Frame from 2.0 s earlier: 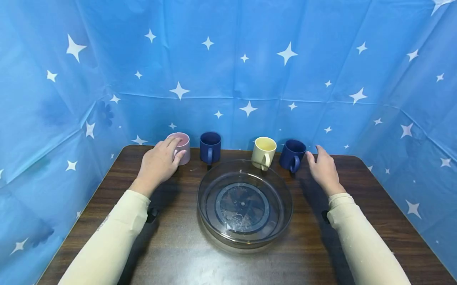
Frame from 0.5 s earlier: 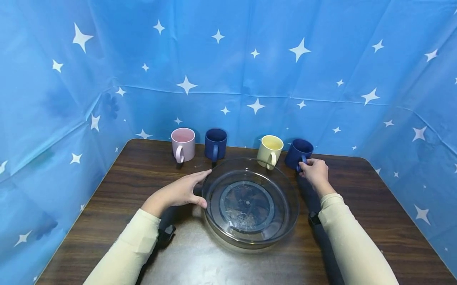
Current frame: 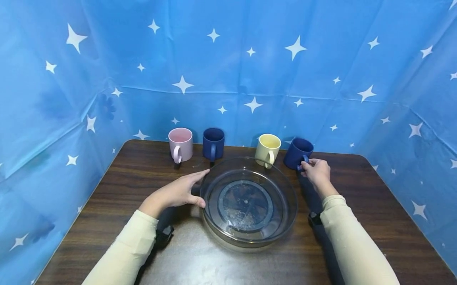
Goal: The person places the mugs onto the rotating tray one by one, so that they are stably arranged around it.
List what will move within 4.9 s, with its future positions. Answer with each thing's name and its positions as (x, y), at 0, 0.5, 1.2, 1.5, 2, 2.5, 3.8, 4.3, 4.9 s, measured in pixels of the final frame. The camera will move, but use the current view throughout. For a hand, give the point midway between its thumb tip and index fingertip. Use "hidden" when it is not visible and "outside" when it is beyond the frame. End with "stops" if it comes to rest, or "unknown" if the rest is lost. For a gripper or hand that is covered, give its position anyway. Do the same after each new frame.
dark blue mug: (298, 154) (304, 152) (307, 151) (309, 150) (309, 148) (308, 147) (303, 147) (299, 147) (297, 146)
right hand: (292, 161) (300, 160) (304, 160) (306, 159) (307, 159) (307, 158) (304, 157) (302, 157) (300, 158)

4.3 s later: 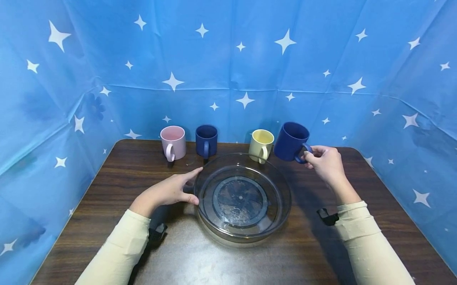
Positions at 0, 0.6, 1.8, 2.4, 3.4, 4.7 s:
dark blue mug: (291, 142) (289, 141) (274, 145) (265, 148) (252, 154) (241, 168)
right hand: (294, 152) (293, 153) (281, 156) (273, 157) (262, 161) (253, 168)

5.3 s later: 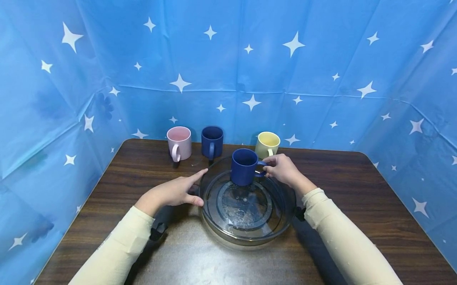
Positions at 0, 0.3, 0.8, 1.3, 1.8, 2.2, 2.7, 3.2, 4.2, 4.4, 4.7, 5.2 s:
yellow mug: (267, 146) (267, 146) (267, 146) (264, 143) (267, 144) (271, 145) (279, 143) (283, 142) (293, 140) (294, 140) (295, 139) (297, 143)
right hand: (256, 165) (260, 160) (267, 156) (262, 159) (269, 157) (273, 157) (279, 153) (282, 152) (291, 149) (292, 150) stops

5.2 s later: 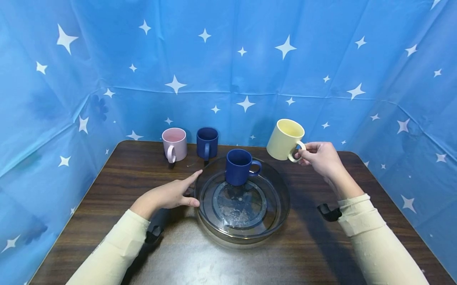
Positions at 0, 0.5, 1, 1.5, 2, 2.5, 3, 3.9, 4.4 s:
yellow mug: (285, 139) (286, 143) (283, 147) (279, 154) (274, 161) (272, 166) (266, 176) (261, 183) (261, 182)
right hand: (288, 151) (290, 154) (288, 159) (285, 164) (281, 170) (278, 175) (273, 182) (264, 195) (258, 197)

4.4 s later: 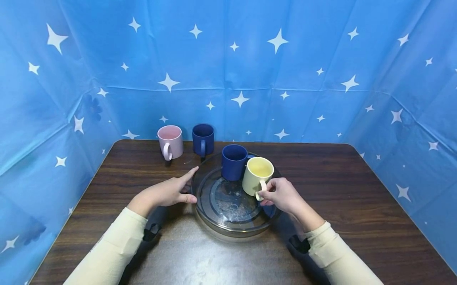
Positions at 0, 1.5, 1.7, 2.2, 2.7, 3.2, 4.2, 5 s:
left hand: (195, 179) (195, 179) (195, 179) (195, 179) (195, 179) (176, 155) (168, 152) (161, 151)
right hand: (254, 191) (252, 188) (259, 183) (269, 182) stops

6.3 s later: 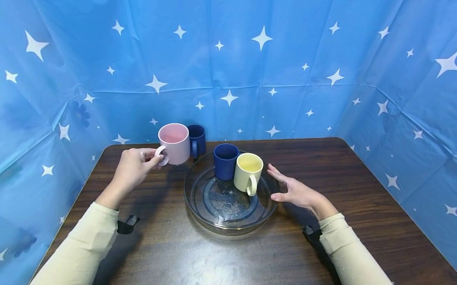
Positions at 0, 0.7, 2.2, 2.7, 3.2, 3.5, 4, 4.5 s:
pink mug: (175, 143) (184, 149) (214, 173) (222, 177) (227, 182) (230, 183) (233, 187) (236, 190)
left hand: (163, 154) (169, 158) (192, 181) (198, 183) (204, 186) (206, 188) (209, 190) (213, 192)

